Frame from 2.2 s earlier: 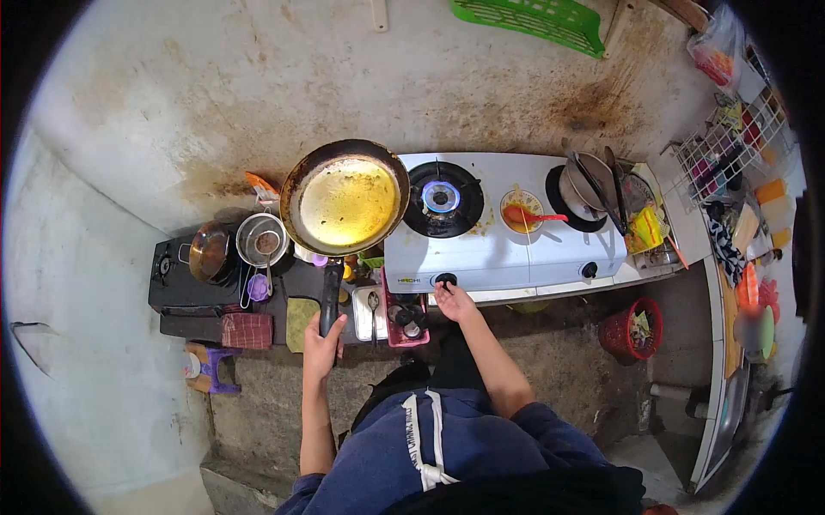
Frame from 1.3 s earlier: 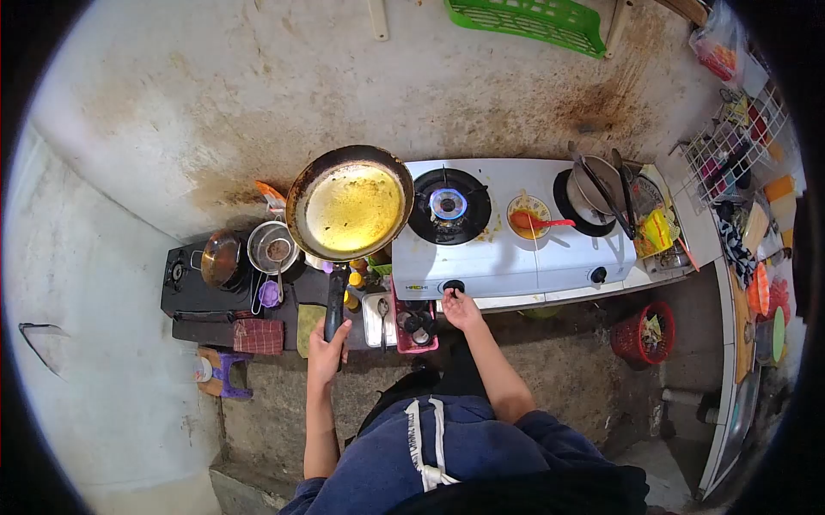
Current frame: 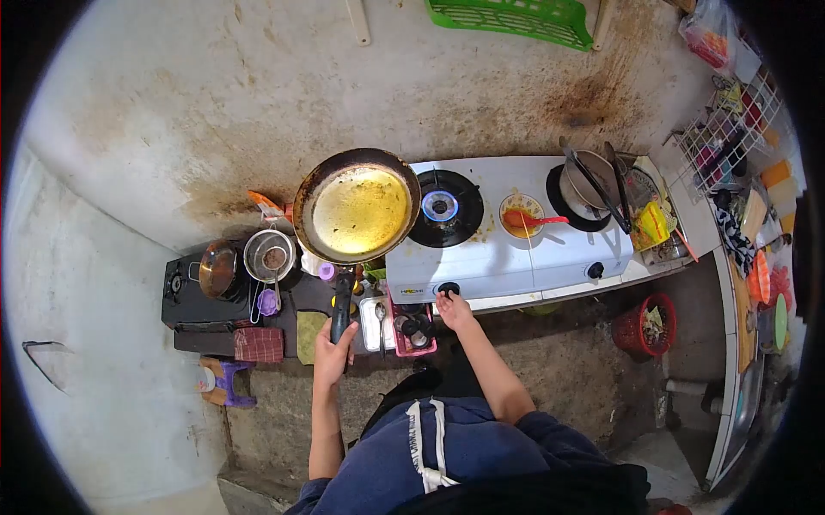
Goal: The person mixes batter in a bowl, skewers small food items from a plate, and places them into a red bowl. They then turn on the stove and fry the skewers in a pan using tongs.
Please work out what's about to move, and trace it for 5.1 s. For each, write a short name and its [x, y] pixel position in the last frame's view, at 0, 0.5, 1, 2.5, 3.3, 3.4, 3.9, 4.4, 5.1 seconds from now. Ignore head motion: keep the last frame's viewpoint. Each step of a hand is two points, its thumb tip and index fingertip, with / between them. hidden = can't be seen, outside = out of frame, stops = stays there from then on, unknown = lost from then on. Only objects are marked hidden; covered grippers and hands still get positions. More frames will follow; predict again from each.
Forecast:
black frying pan with oil: [357, 206] [394, 198] [433, 199] [440, 198] stops
left hand: [356, 324]/[353, 327] [386, 305]/[382, 310] [430, 285]/[425, 292] [448, 382]/[450, 377] [637, 416]/[637, 411] [641, 420]/[640, 417] [706, 354]/[707, 353] [741, 330]/[743, 329] [746, 345]/[746, 339]
right hand: [448, 290]/[443, 293] [453, 297]/[443, 300] [494, 339]/[486, 336] [520, 354]/[514, 350] [626, 421]/[622, 418] [622, 423]/[617, 421] [666, 397]/[662, 396] [756, 345]/[760, 340] [758, 334]/[757, 335]

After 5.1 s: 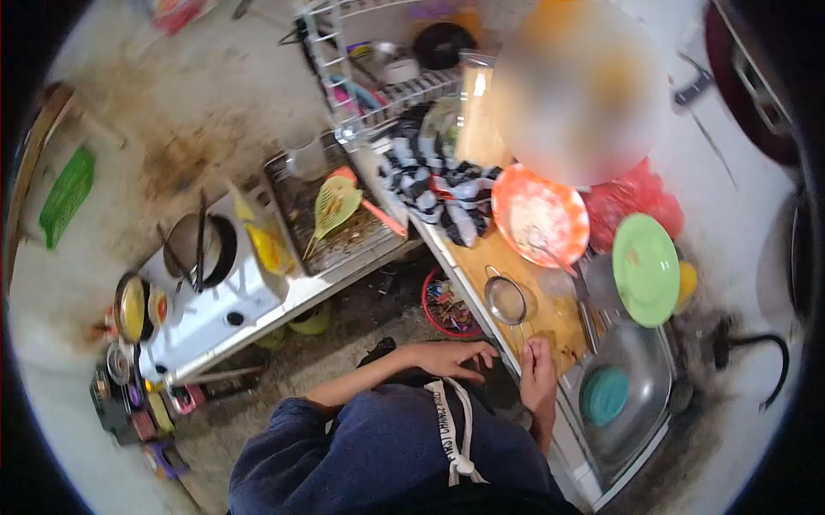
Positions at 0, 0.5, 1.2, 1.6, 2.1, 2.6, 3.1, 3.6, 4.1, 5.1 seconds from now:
small metal mesh strainer: [505, 300] [382, 280] [348, 259] [333, 250] [311, 240] stops
pair of fried food skewers: hidden [308, 229] [307, 208] [302, 210] [279, 199] [255, 216] [195, 284] [156, 389] [168, 353] [317, 201]
left hand: [481, 380]/[497, 358] [397, 359]/[393, 337] [314, 245]/[314, 242] [312, 234]/[316, 238] [298, 238]/[305, 238] [285, 266]/[291, 261] [252, 332]/[255, 326] [213, 418]/[216, 411] [237, 412]/[239, 401] [338, 292]/[342, 278]
right hand: [526, 349]/[526, 350] [397, 315]/[394, 312] [340, 302]/[344, 297] [340, 280]/[341, 268] [310, 268]/[310, 256] [298, 254]/[298, 260] [246, 323]/[246, 322] [207, 413]/[207, 407] [223, 385]/[221, 381] [337, 271]/[338, 267]

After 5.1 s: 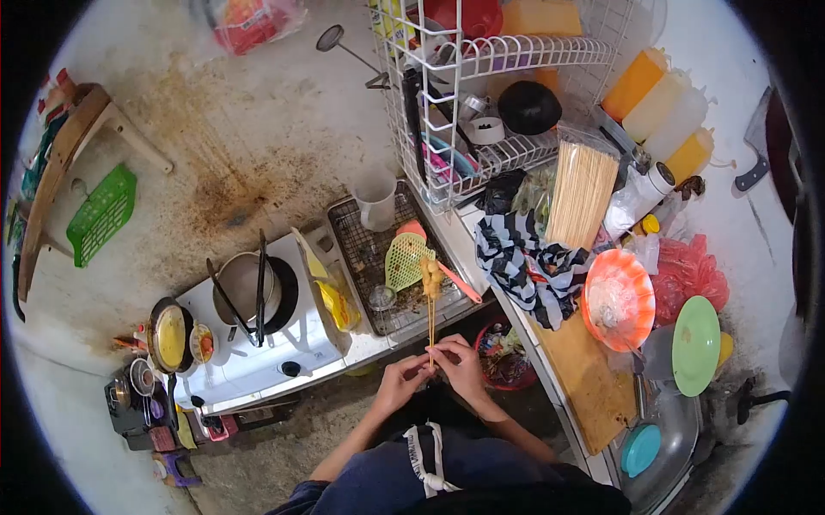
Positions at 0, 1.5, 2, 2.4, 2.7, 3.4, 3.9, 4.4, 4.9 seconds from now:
pair of fried food skewers: [431, 291] [458, 226] [448, 239] [445, 232] [409, 211] [425, 249] [413, 279] [392, 313] [353, 371]
red and black bowl: [528, 108] [529, 108] [528, 98] [534, 112] [498, 188] [432, 240] [413, 262] [384, 298] [344, 360]
left hand: [430, 371]/[433, 356] [438, 310]/[447, 293] [429, 320]/[437, 305] [428, 318]/[436, 302] [407, 303]/[412, 286] [404, 342]/[411, 323] [386, 320]/[394, 310] [372, 336]/[361, 315] [348, 399]/[323, 380]
right hand: [433, 352]/[433, 347] [531, 118]/[532, 120] [538, 110]/[539, 109] [554, 141]/[552, 135] [509, 249]/[518, 244] [460, 294]/[457, 286] [445, 310]/[443, 302] [427, 333]/[419, 327] [374, 408]/[383, 403]

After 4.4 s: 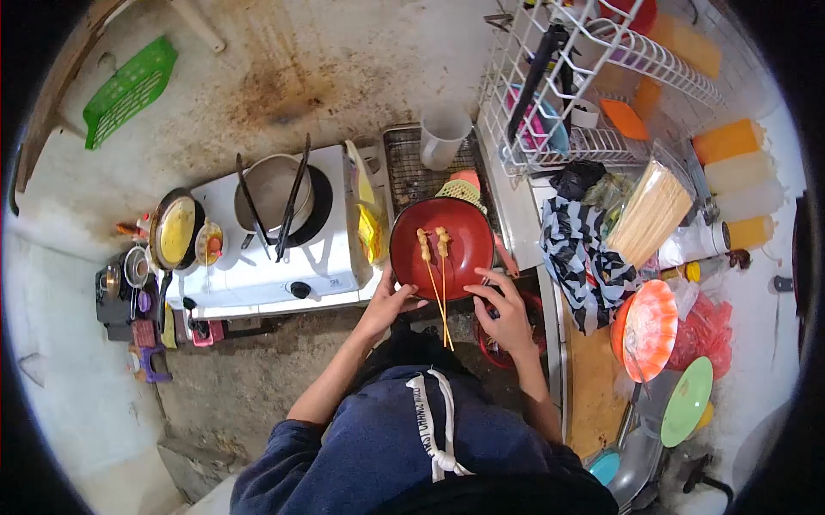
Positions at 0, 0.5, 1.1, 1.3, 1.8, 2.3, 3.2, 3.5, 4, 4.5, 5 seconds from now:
pair of fried food skewers: [437, 264] [377, 316] [246, 397] [213, 418] [174, 404] [161, 365] [167, 335] stops
red and black bowl: [441, 248] [369, 305] [225, 401] [190, 421] [150, 403] [144, 358] [168, 329] stops
left hand: [413, 285]/[405, 258] [366, 346]/[342, 317] [248, 426]/[230, 409] [211, 441]/[199, 429] [167, 421]/[165, 414] [148, 374]/[151, 369] [161, 356]/[165, 351] [164, 358]/[167, 352] [165, 374]/[167, 368] [164, 396]/[165, 388] [207, 391]/[212, 382]
right hand: [476, 301]/[472, 292] [395, 365]/[405, 360] [264, 433]/[264, 428] [226, 449]/[222, 440] [170, 422]/[174, 417] [160, 361]/[165, 352] [182, 341]/[185, 337] [183, 340]/[188, 334] [178, 354]/[183, 350] [214, 399]/[218, 397] [285, 439]/[289, 436]

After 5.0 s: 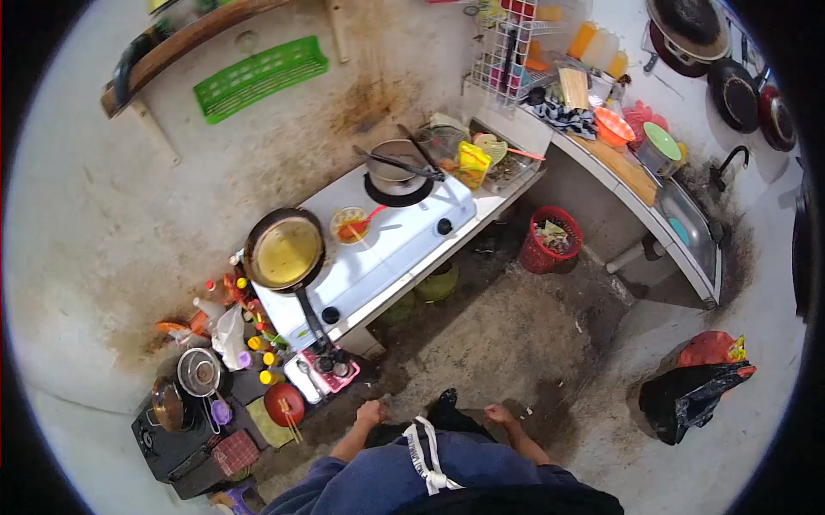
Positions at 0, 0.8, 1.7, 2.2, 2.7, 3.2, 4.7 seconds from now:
black tongs with metal tips: [412, 158] [412, 164] [508, 115] [441, 163] [373, 221] [411, 181] [365, 200]
single batter-coated skewer: [355, 232] [355, 232] [355, 232] [355, 232] [355, 232] [355, 232] [294, 257]
left hand: [388, 418]/[386, 406] [445, 252]/[447, 244] [501, 214]/[497, 213] [490, 163]/[473, 157] [436, 239]/[398, 233] [373, 284]/[343, 291] [326, 276]/[325, 277]
right hand: [486, 416]/[485, 415] [439, 167]/[436, 177] [529, 151]/[523, 141] [503, 185]/[482, 184] [427, 279]/[407, 258] [415, 225]/[407, 224] [392, 220]/[399, 197]

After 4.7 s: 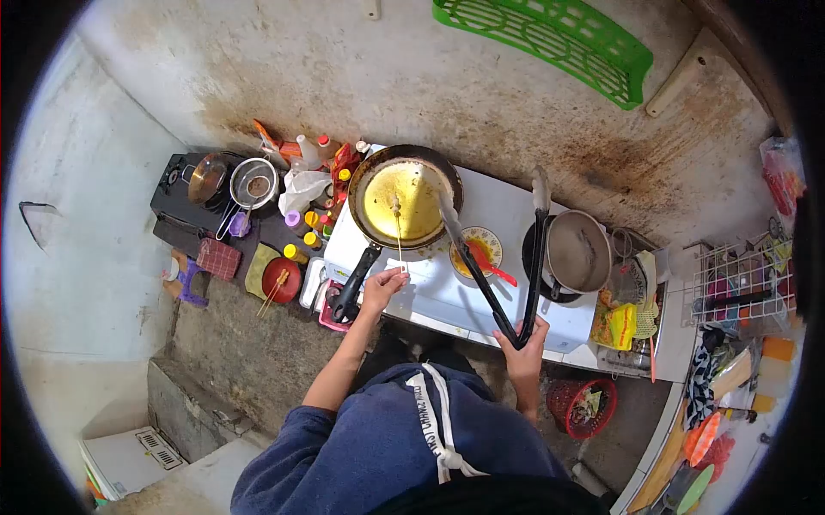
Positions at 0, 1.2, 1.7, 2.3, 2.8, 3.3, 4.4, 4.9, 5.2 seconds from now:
black tongs with metal tips: [508, 270] [443, 247] [433, 215] [430, 214] [448, 225] [456, 237] [436, 252] [504, 256] [651, 333]
left hand: [403, 276]/[404, 270] [373, 294]/[386, 288] [299, 286]/[306, 277] [335, 304]/[337, 291] [346, 295]/[348, 289] [370, 291]/[369, 302] [362, 303]/[369, 306] [391, 365]/[386, 355] [441, 384]/[437, 374]
right hand: [495, 333]/[528, 319] [471, 289]/[494, 282] [461, 247]/[479, 265] [454, 246]/[472, 268] [463, 272]/[487, 272] [463, 292]/[481, 293] [440, 306]/[468, 304] [500, 324]/[504, 322] [619, 397]/[628, 389]

